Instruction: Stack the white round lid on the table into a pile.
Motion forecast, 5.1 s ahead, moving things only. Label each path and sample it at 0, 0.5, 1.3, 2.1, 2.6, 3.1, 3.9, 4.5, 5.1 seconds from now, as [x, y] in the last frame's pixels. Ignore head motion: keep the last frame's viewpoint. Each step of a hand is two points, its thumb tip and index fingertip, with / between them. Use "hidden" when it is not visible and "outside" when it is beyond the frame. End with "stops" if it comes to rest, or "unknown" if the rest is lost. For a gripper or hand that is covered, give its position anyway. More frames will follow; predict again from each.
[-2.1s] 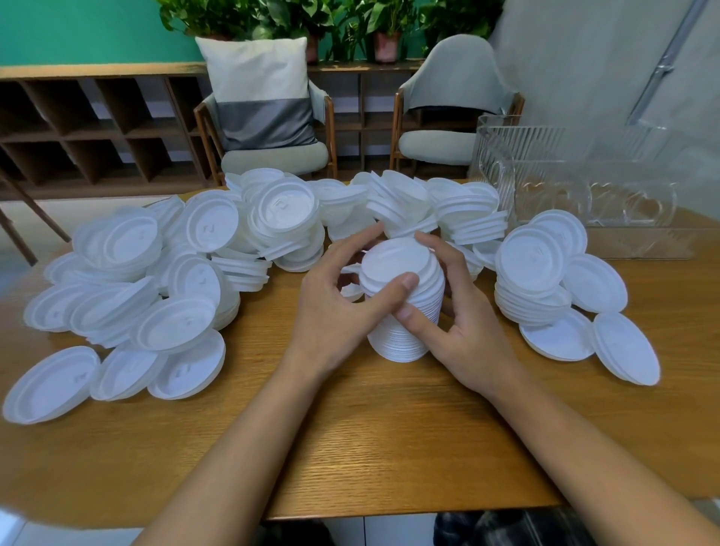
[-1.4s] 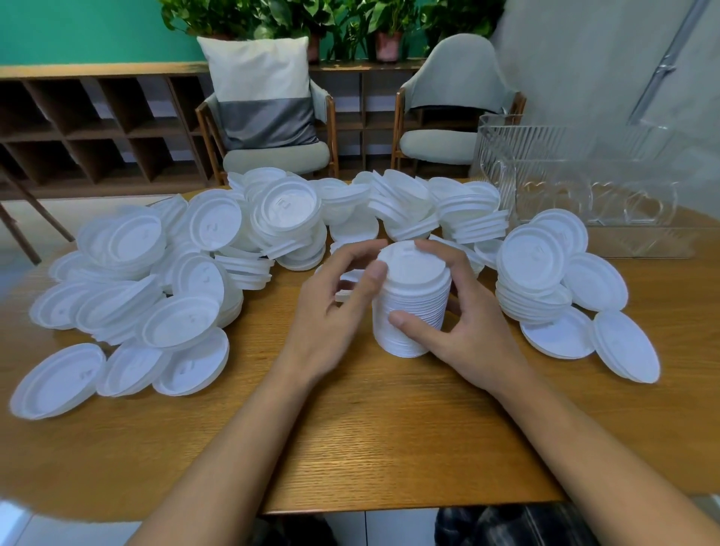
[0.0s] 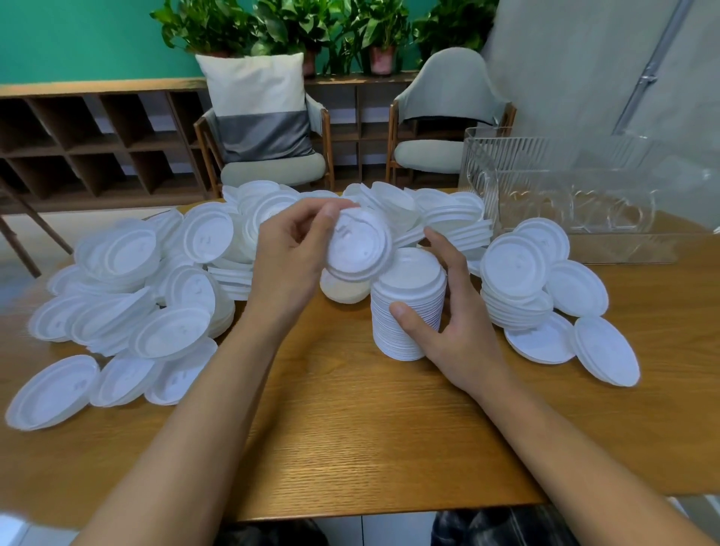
white round lid: [357, 243] [405, 265] [405, 270] [409, 268] [409, 268] hidden hidden hidden hidden
white round lid: [344, 287] hidden hidden [342, 287] [337, 247] [400, 260] [409, 266] stops
left hand: [331, 208]/[350, 208] [386, 218]/[399, 236] [410, 289]/[395, 242] [353, 311]/[346, 297] [316, 249]/[309, 223] [378, 252]/[386, 243] [441, 280]/[402, 248] [361, 313]/[354, 297] [341, 291]/[344, 255]
right hand: [393, 305]/[427, 230] [392, 306]/[416, 246] [388, 316]/[415, 249] [391, 314]/[420, 249] [397, 304]/[421, 249] [395, 301]/[420, 237] [393, 308]/[424, 232] [396, 308]/[418, 248] [394, 309]/[416, 248]

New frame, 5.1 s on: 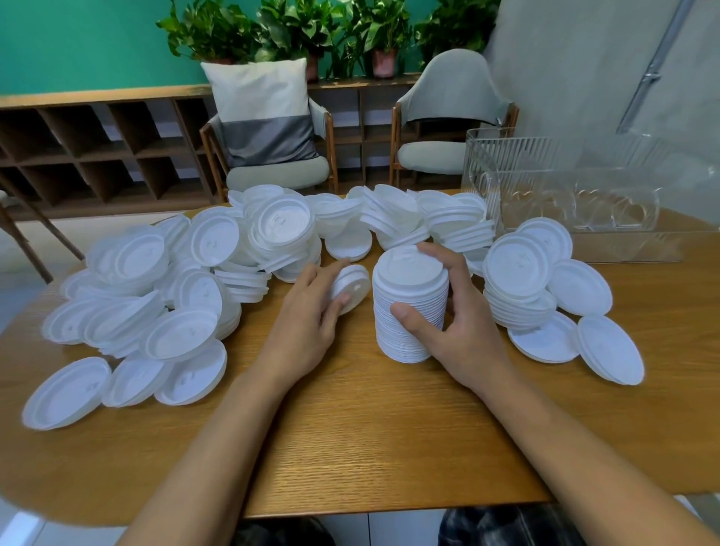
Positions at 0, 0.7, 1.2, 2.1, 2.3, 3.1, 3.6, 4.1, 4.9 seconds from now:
white round lid: [349, 288] [395, 247] [411, 260] [411, 267] stops
white round lid: [285, 222] [285, 222] [285, 222] [285, 222] [285, 222] [285, 222] [301, 229] [329, 278] [334, 240]
left hand: [345, 292]/[347, 257] [381, 233]/[386, 225] [421, 274]/[403, 236] [445, 283]/[425, 248] [437, 289]/[420, 253] [306, 257]/[301, 224] [313, 260]/[316, 248] [335, 304]/[339, 291] [316, 246]/[304, 218]
right hand: [397, 309]/[418, 250] [398, 303]/[443, 223] [400, 306]/[430, 234] [400, 316]/[430, 250] [398, 318]/[427, 248] [385, 320]/[420, 244] [386, 321]/[418, 244] [387, 321]/[418, 245] [401, 298]/[423, 246]

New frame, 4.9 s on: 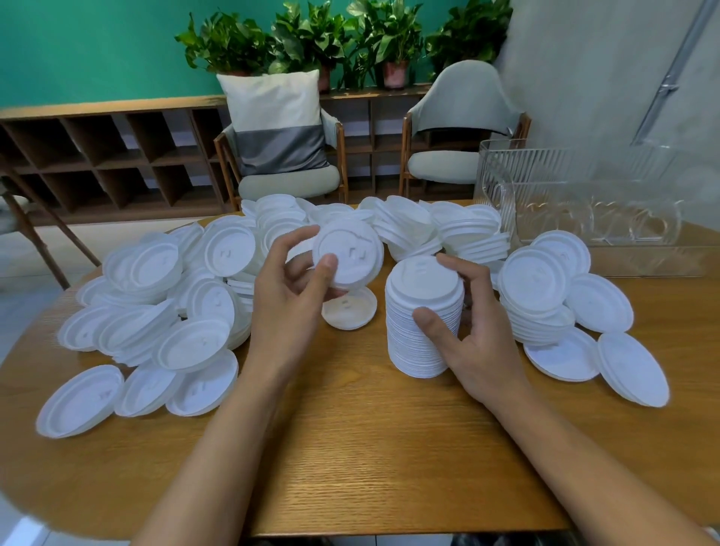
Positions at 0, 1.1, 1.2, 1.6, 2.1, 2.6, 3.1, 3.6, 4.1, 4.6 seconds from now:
white round lid: [348, 252] [422, 275] [425, 275] [425, 277] [425, 281] [425, 281] [425, 281] [425, 281] hidden hidden
white round lid: [349, 307] [349, 307] [349, 307] [349, 307] [349, 307] [349, 307] [349, 293] [371, 241] [425, 267] [426, 274]
left hand: [329, 258]/[318, 230] [457, 290]/[421, 255] [463, 285]/[417, 259] [445, 294]/[423, 250] [448, 301]/[423, 252] [365, 334]/[355, 301] [342, 309]/[343, 301] [337, 226]/[352, 206] [414, 237]/[436, 236] [425, 292]/[416, 227]
right hand: [415, 313]/[438, 259] [412, 318]/[447, 243] [412, 317]/[445, 244] [413, 316]/[438, 250] [408, 328]/[434, 259] [410, 325]/[436, 256] [408, 327]/[435, 258] [417, 316]/[438, 256] [417, 313]/[443, 247] [417, 315]/[449, 242]

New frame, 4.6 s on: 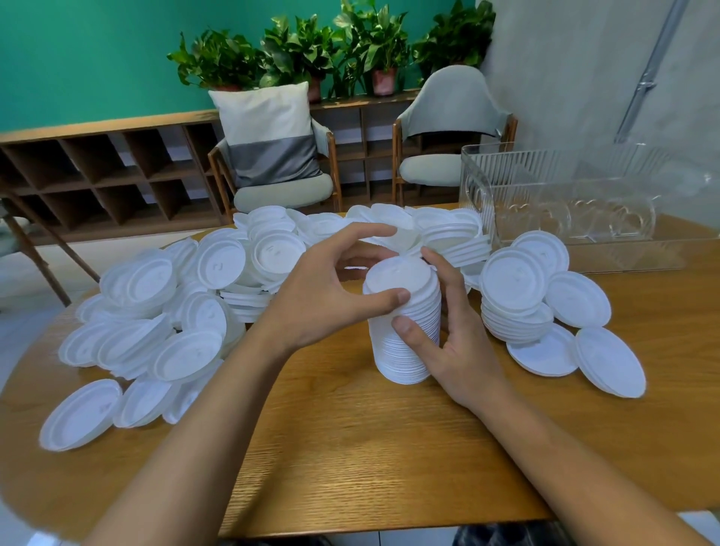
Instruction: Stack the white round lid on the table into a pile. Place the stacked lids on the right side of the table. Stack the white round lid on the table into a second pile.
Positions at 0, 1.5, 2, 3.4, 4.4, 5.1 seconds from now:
tall stack of white lids: [404, 321] [402, 324] [480, 276] [684, 259] stops
white round lid: [402, 279] [400, 288] [488, 224] [704, 219] stops
white round lid: [611, 361] [611, 361] [611, 361] [611, 361] [613, 392] [506, 393]
left hand: [403, 296]/[393, 235] [419, 303]/[396, 263] [409, 336]/[416, 333] [485, 341]/[470, 355] [472, 348]/[455, 367] [494, 390]/[490, 361]
right hand: [396, 319]/[424, 248] [379, 358]/[416, 263] [451, 306]/[507, 207] [642, 272]/outside [580, 383]/[602, 358] [482, 397]/[494, 370]

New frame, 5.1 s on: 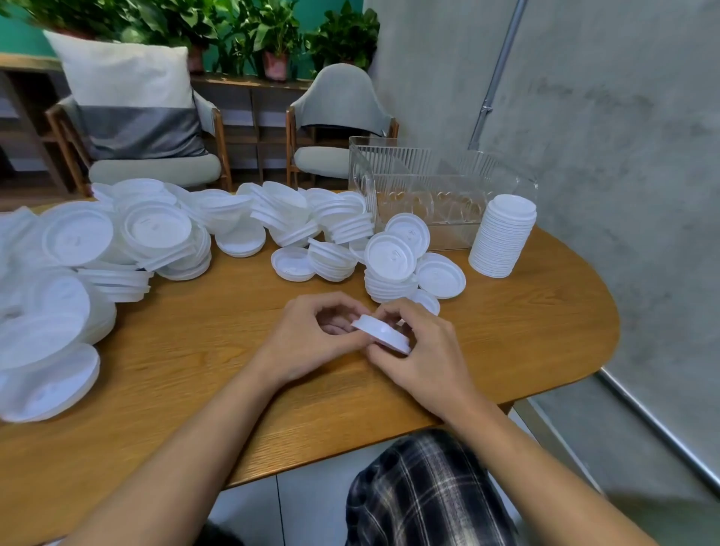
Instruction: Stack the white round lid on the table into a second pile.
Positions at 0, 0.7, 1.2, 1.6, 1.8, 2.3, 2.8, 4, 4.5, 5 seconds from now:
white round lid: [381, 333] [418, 326] [477, 326] [442, 329] [442, 329] [442, 329] hidden hidden hidden hidden
white round lid: [423, 302] [421, 306] [420, 308] [384, 311] [358, 300] [357, 328] [366, 353] [365, 350] [364, 352] [362, 338]
left hand: [374, 338]/[372, 316] [340, 324]/[361, 320] [416, 333]/[417, 309] [373, 329]/[383, 317] [355, 306]/[356, 296] [349, 304]/[351, 293] [382, 361]/[376, 328] [370, 369]/[372, 311] [372, 371]/[366, 317] [343, 312]/[352, 302]
right hand: [365, 347]/[375, 323] [401, 358]/[407, 308] [445, 347]/[455, 313] [433, 359]/[441, 322] [413, 358]/[418, 318] [381, 371]/[382, 318] [371, 393]/[368, 323] [371, 377]/[371, 321] [368, 379]/[371, 317] [356, 369]/[364, 317]

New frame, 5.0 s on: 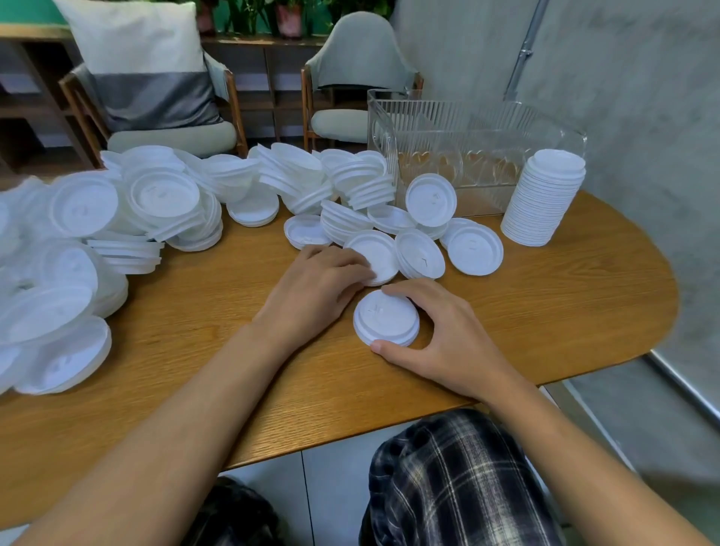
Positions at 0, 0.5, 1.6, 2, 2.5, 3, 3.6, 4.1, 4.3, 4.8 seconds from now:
white round lid: [372, 256] [316, 258] [365, 303] [367, 308] [361, 308] [361, 308] hidden hidden hidden hidden
white round lid: hidden hidden [302, 257] [302, 257] [306, 260] [303, 260] [340, 284] [343, 298] stops
left hand: [361, 284]/[370, 274] [325, 287]/[313, 269] [372, 325]/[363, 274] [377, 332]/[361, 281] [307, 292]/[312, 277] [307, 288]/[299, 271] [334, 277]/[325, 262] [342, 322]/[350, 269] [357, 321]/[344, 273] [364, 327]/[344, 278]
right hand: [374, 345]/[382, 289] [361, 336]/[371, 278] [358, 342]/[373, 265] [359, 345]/[372, 279] [358, 336]/[368, 275] [353, 335]/[364, 277] [345, 331]/[359, 248] [346, 336]/[359, 262] [341, 339]/[359, 259] [341, 342]/[358, 273]

